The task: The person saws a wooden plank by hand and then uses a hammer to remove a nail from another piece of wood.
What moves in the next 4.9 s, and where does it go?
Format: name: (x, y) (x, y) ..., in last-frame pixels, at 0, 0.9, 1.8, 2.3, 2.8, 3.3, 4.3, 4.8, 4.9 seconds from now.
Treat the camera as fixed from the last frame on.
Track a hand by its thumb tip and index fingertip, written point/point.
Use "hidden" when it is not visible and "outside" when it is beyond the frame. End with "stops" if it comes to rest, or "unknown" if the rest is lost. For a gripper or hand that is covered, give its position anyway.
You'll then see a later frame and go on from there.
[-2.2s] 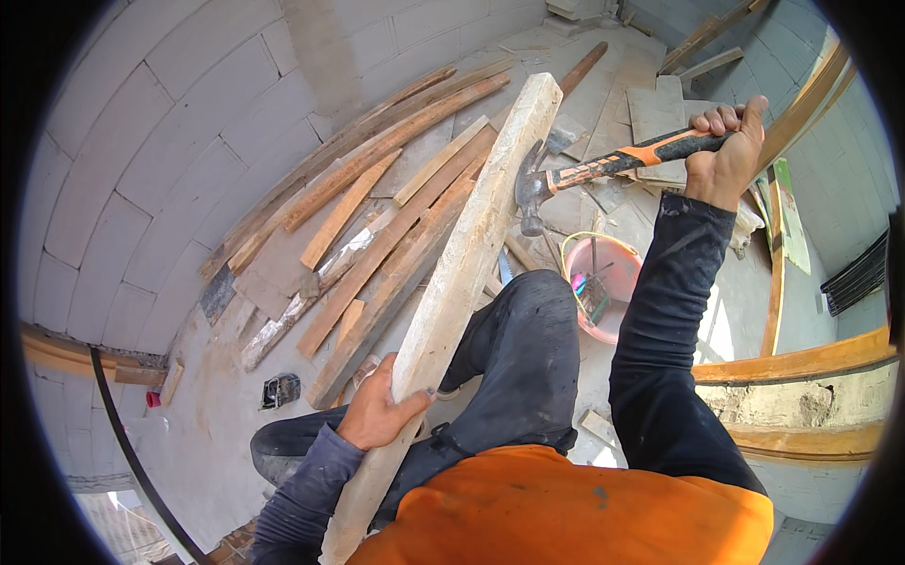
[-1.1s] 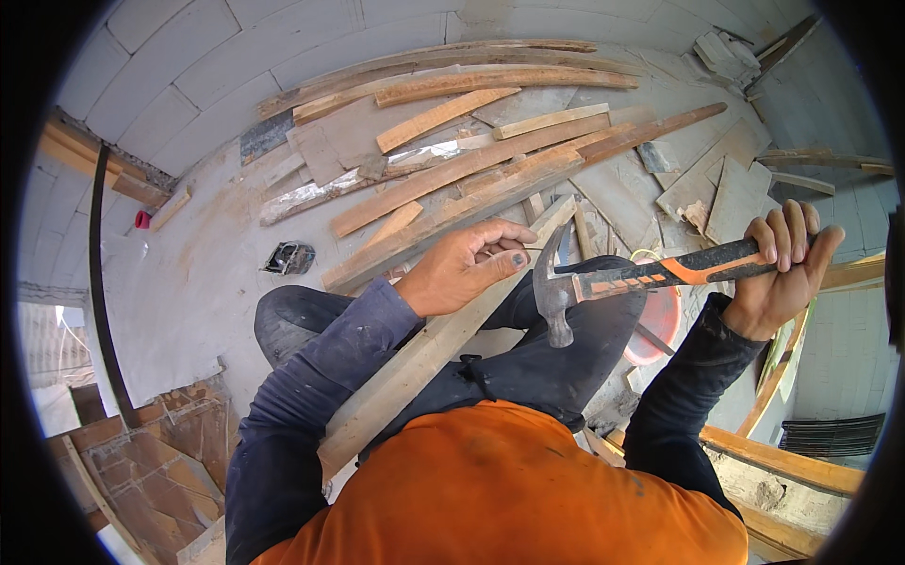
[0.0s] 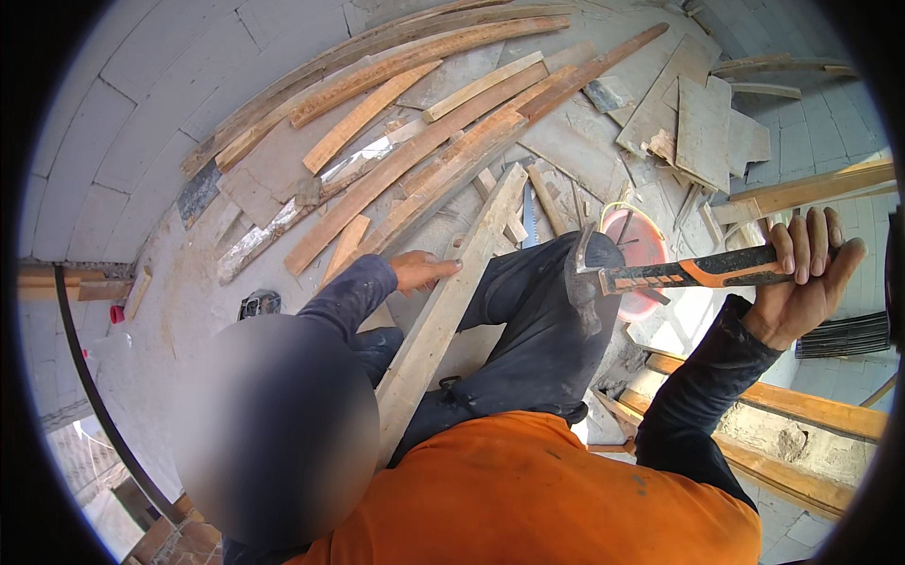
claw hammer with orange and black handle: (679, 274) (725, 144) (733, 113) (724, 157) (682, 231) (615, 240) (675, 191) (623, 160) (639, 164)
long pale wooden plank: (441, 314) (527, 231) (543, 230) (510, 221) (453, 320) (414, 392) (414, 392) (399, 434) (389, 431)
small metal nail: hidden hidden hidden hidden hidden (473, 277) (260, 415) hidden hidden
left hand: (451, 268)/(430, 276) (488, 343)/(478, 286) (505, 357)/(497, 295) (500, 307)/(485, 254) (491, 294)/(468, 256) (467, 288)/(472, 280) (261, 417)/(265, 433) (390, 546)/(367, 537) (358, 533)/(322, 515)
right hand: (858, 246)/(834, 243) (833, 125)/(815, 129) (826, 95)/(813, 104) (842, 204)/(817, 199) (846, 219)/(824, 211) (798, 172)/(769, 173) (796, 142)/(785, 160) (672, 98)/(667, 115) (710, 102)/(701, 116)

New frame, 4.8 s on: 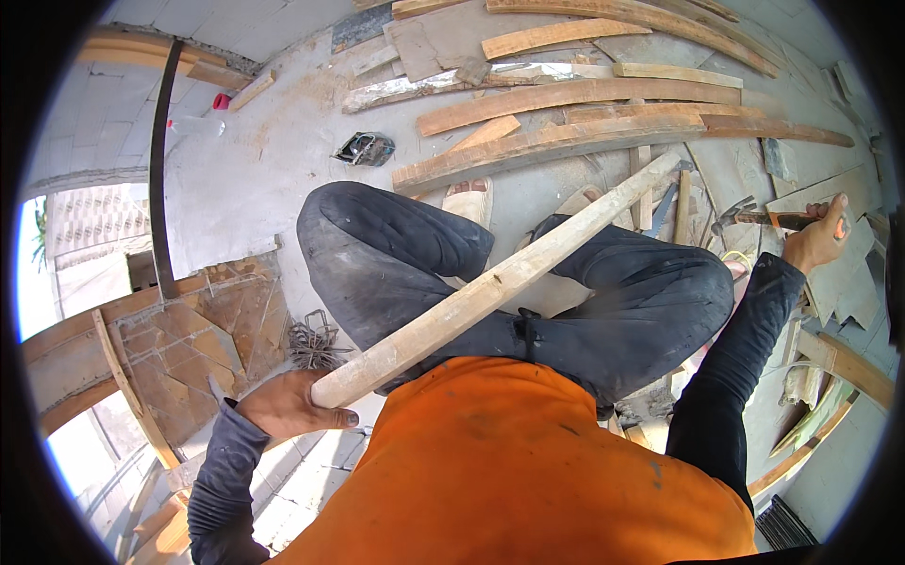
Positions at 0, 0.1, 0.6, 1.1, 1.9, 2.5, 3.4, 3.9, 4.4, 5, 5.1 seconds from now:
claw hammer with orange and black handle: (775, 219) (787, 231) (756, 351) (649, 358) (597, 249) (598, 235) (531, 223) (747, 160) hidden hidden hidden
long pale wooden plank: (445, 321) (441, 310) (377, 267) (448, 219) (362, 224) (366, 230) (367, 226) (380, 246) (374, 251) (386, 255) (383, 258)
left hand: (353, 423)/(338, 401) (334, 393)/(313, 356) (287, 327)/(281, 280) (412, 262)/(415, 198) (423, 239)/(417, 188) (424, 242)/(419, 189) (427, 245)/(422, 194) (408, 246)/(432, 212) (406, 248)/(431, 205) (417, 253)/(439, 210) (416, 253)/(438, 211)
right hand: (840, 198)/(828, 210) (867, 225)/(854, 231) (869, 400)/(857, 394) (710, 395)/(705, 422) (568, 356)/(568, 340) (552, 324)/(556, 319) (542, 301)/(547, 314) (729, 225)/(749, 214) (682, 203)/(683, 205) (466, 230)/(495, 229) (467, 230)/(492, 225)

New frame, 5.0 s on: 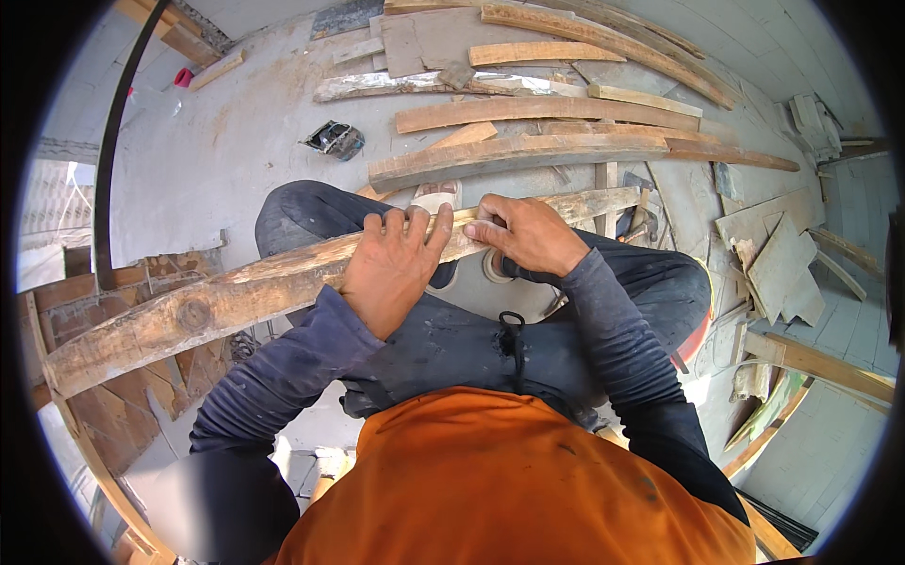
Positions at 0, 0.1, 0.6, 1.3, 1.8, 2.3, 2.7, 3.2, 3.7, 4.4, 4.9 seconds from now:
long pale wooden plank: (361, 257) (354, 261) (353, 262) (366, 260) (449, 228) (512, 188) (586, 180) (565, 132) (442, 136) (475, 80) (404, 54)
long brown spliced wooden beam: (615, 147) (615, 147) (615, 147) (615, 147) (615, 147) (615, 147) (615, 147) (615, 147) (615, 147) (631, 145) (669, 141)
left hand: (410, 252)/(441, 205) (410, 252)/(440, 206) (410, 249)/(437, 205) (401, 257)/(432, 212) (409, 272)/(418, 203) (403, 214)/(394, 206) (399, 206)/(398, 191) (419, 191)/(397, 126) (407, 164)/(395, 137) (343, 190)/(334, 167) (303, 190)/(265, 180)
right hand: (465, 230)/(491, 230) (465, 230)/(487, 226) (476, 231)/(499, 234) (633, 162)/(648, 185) (646, 143)/(651, 142) (578, 173)/(555, 191) (677, 176)/(635, 143) (710, 162)/(676, 157) (641, 197)/(618, 197) (487, 191)/(475, 151) (604, 172)/(600, 143)

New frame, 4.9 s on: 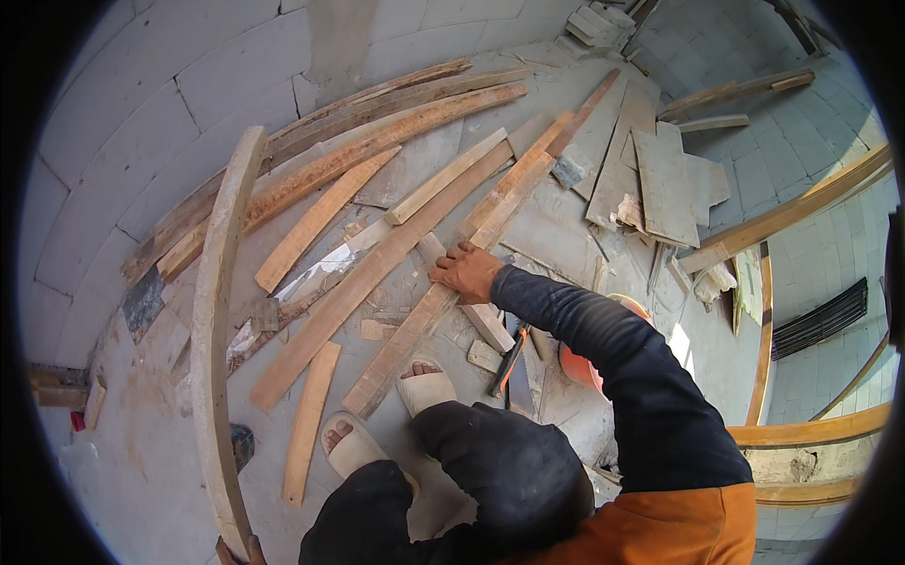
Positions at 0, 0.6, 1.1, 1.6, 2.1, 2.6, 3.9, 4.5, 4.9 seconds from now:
long pale wooden plank: (209, 339) (228, 327) (234, 312) (265, 204) (268, 207) (240, 239) (382, 280) (392, 299) (392, 299)
long brown spliced wooden beam: (498, 219) (562, 189) (547, 187) (549, 162) stops
wide reddish-brown plank: (375, 266) (375, 266) (375, 266) (375, 266) (387, 259) (409, 251) (365, 292) stops
left hand: (253, 536)/(220, 535) (270, 532)/(244, 531) (259, 519)/(232, 511) (268, 461)/(230, 462) (284, 454)/(245, 445) (280, 469)/(254, 469) (338, 428)/(320, 409) (298, 407)/(277, 390) outside/(336, 543)
right hand: (460, 298)/(435, 275) (552, 218)/(538, 210) (541, 200)/(528, 185) (431, 285)/(434, 272) (366, 312)/(344, 290) (378, 305)/(358, 281) (539, 417)/(512, 380) (596, 388)/(586, 367) (541, 461)/(542, 396)

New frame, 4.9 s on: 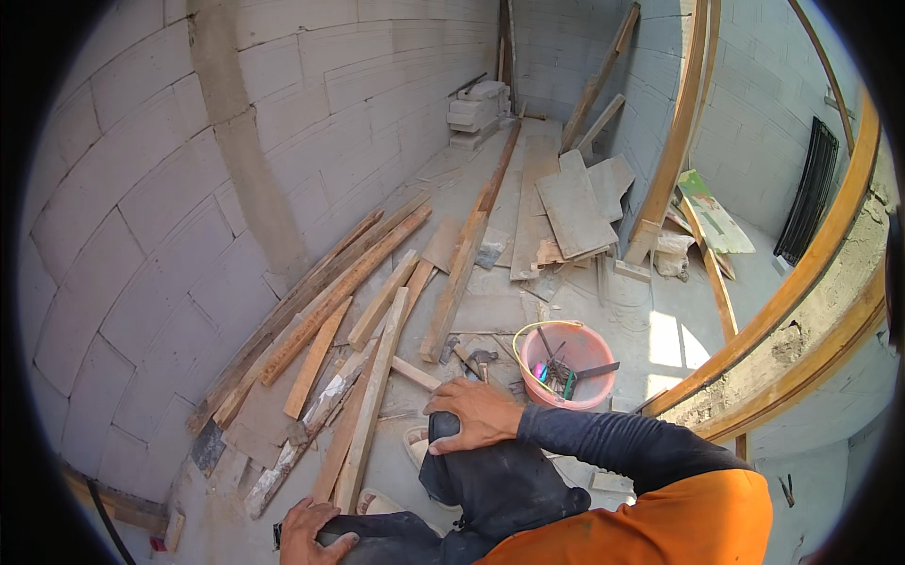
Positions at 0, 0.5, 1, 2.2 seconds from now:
left hand: (339, 531)/(321, 508) (325, 529)/(323, 508) (343, 482)/(338, 481) outside
right hand: (441, 444)/(438, 406) (464, 416)/(459, 400) (456, 424)/(477, 420) (371, 362)/(376, 374)

